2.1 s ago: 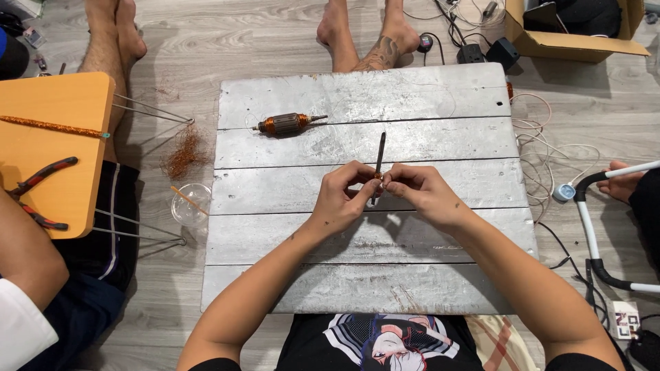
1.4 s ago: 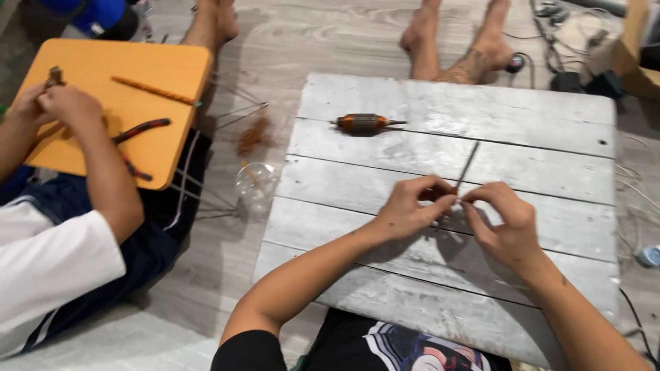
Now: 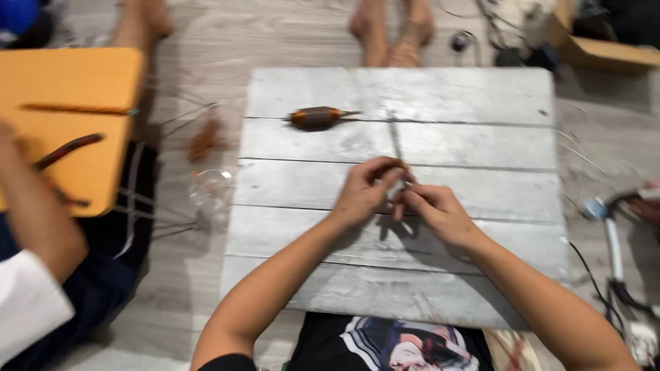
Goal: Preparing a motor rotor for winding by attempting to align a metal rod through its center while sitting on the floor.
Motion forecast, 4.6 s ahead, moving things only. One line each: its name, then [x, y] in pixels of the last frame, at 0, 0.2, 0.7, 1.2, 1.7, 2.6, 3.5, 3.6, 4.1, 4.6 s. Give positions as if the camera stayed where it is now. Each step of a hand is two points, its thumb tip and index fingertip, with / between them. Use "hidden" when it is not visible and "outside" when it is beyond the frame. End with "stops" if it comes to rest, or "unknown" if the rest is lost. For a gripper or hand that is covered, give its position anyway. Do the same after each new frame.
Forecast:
left hand: [401, 171]/[409, 167] [410, 169]/[416, 165] [407, 169]/[414, 170] [402, 168]/[413, 174] [406, 166]/[416, 171] [399, 166]/[412, 174] [399, 167]/[413, 173] [400, 167]/[416, 170] [401, 166]/[404, 152] [413, 176]/[413, 171]
right hand: [407, 190]/[393, 206] [408, 192]/[397, 203] [405, 194]/[400, 200] [410, 196]/[388, 206] [401, 194]/[401, 193] [408, 195]/[390, 214] [410, 195]/[392, 211] [413, 196]/[396, 207] [412, 193]/[404, 199] [421, 185]/[407, 188]

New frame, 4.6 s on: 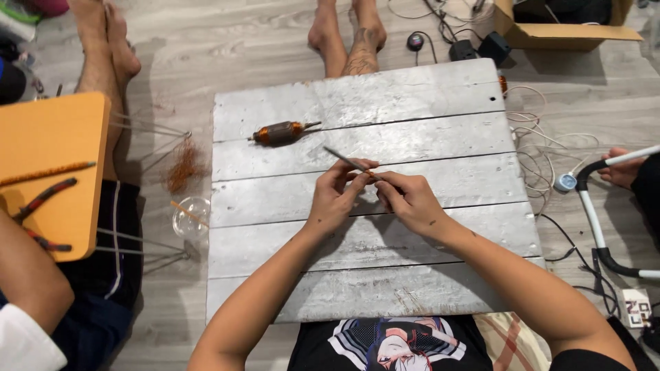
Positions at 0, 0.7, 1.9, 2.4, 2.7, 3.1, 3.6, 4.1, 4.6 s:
thin metal rod wound with copper wire: [358, 167] [366, 177] [374, 180] [372, 184] stops
left hand: [369, 174]/[370, 170] [374, 186]/[373, 180] [370, 180]/[374, 176] [367, 184]/[368, 182] stops
right hand: [380, 182]/[368, 186] [380, 186]/[377, 180] stops

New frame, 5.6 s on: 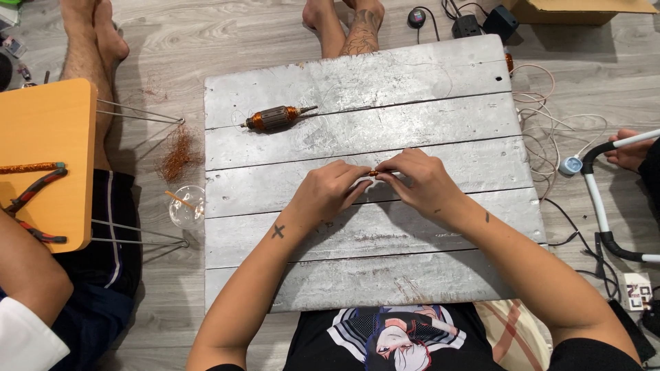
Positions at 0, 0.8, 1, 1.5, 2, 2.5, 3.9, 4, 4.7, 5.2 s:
thin metal rod wound with copper wire: [371, 172] [369, 173] [364, 166] [313, 124] [311, 125] [345, 158] [357, 157] [357, 158] [356, 158] [368, 152]
left hand: [367, 178]/[368, 169] [365, 174]/[367, 170] [358, 168]/[360, 164] [312, 139]/[297, 117] [308, 142]/[309, 130] [333, 169]/[335, 162] [357, 174]/[359, 176] [350, 168]/[351, 169] [344, 162]/[343, 161] [359, 167]/[368, 165]
right hand: [379, 172]/[378, 170] [379, 171]/[376, 169] [377, 166]/[371, 159] [341, 196]/[338, 179] [357, 161]/[357, 157] [379, 156]/[379, 152] [460, 95]/[463, 94] [467, 90]/[473, 89] [389, 147]/[386, 148] [379, 155]/[372, 158]

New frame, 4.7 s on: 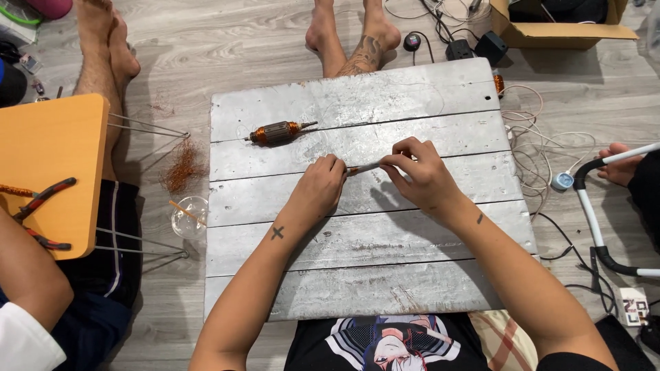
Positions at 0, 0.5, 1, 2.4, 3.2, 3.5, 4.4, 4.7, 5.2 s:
thin metal rod wound with copper wire: [356, 169] [367, 163] [367, 170] [376, 210] [367, 170] [363, 165] [364, 166] [364, 170] [367, 171]
left hand: [344, 173]/[343, 172] [358, 178]/[366, 176] [360, 183]/[371, 191] [369, 205]/[371, 218] [352, 181]/[365, 183] [355, 181]/[366, 181] [353, 171]/[369, 182] [357, 168]/[369, 188] [360, 171]/[367, 185]
right hand: [387, 160]/[384, 160] [378, 167]/[370, 169] [373, 175]/[373, 178] [380, 191]/[380, 193] [390, 162]/[389, 162] [384, 169]/[381, 170] [370, 175]/[370, 177] [368, 178]/[369, 180] [372, 182]/[370, 180]

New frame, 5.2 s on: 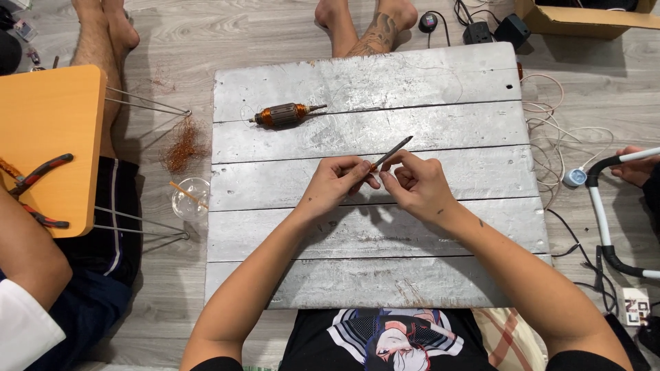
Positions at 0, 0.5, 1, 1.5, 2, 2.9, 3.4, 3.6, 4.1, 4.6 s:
thin metal rod wound with copper wire: [378, 163] [378, 161] [380, 159] [382, 159] [377, 162] [380, 194] [368, 164] [380, 202] [378, 204] [364, 159]
left hand: [372, 162]/[378, 177] [369, 159]/[370, 163] [369, 166]/[374, 161] [374, 168]/[374, 163] [368, 166]/[371, 172] [373, 197]/[374, 206] [356, 168]/[353, 180] [370, 200]/[366, 211] [374, 199]/[372, 208] [355, 163]/[352, 174]
right hand: [383, 174]/[382, 172] [382, 174]/[375, 168] [383, 170]/[379, 165] [382, 168]/[378, 167] [377, 179]/[367, 177] [385, 185]/[382, 180] [375, 182]/[371, 183] [377, 187]/[376, 186] [375, 189]/[380, 187] [375, 191]/[374, 192]

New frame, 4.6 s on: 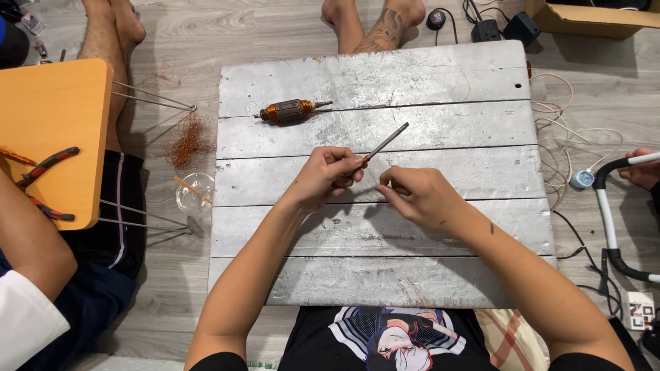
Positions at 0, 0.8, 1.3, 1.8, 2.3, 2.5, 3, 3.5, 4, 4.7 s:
thin metal rod wound with copper wire: [371, 155] [383, 196] [383, 185] [393, 200] [384, 160] [390, 184] [379, 170] [389, 183] [381, 178] [391, 161]
left hand: [362, 158]/[359, 169] [385, 198]/[378, 208] [379, 186]/[372, 196] [398, 205]/[385, 215] [375, 163]/[372, 172] [386, 187]/[380, 194] [375, 171]/[375, 174] [380, 184]/[376, 194] [379, 181]/[374, 184] [379, 165]/[376, 175]
right hand: [382, 187]/[381, 189] [388, 192]/[390, 181] [395, 188]/[403, 189] [400, 207]/[402, 199] [397, 183]/[399, 181] [398, 182]/[400, 180] [389, 177]/[395, 178] [388, 180]/[390, 181] [386, 181]/[393, 180] [392, 174]/[396, 176]

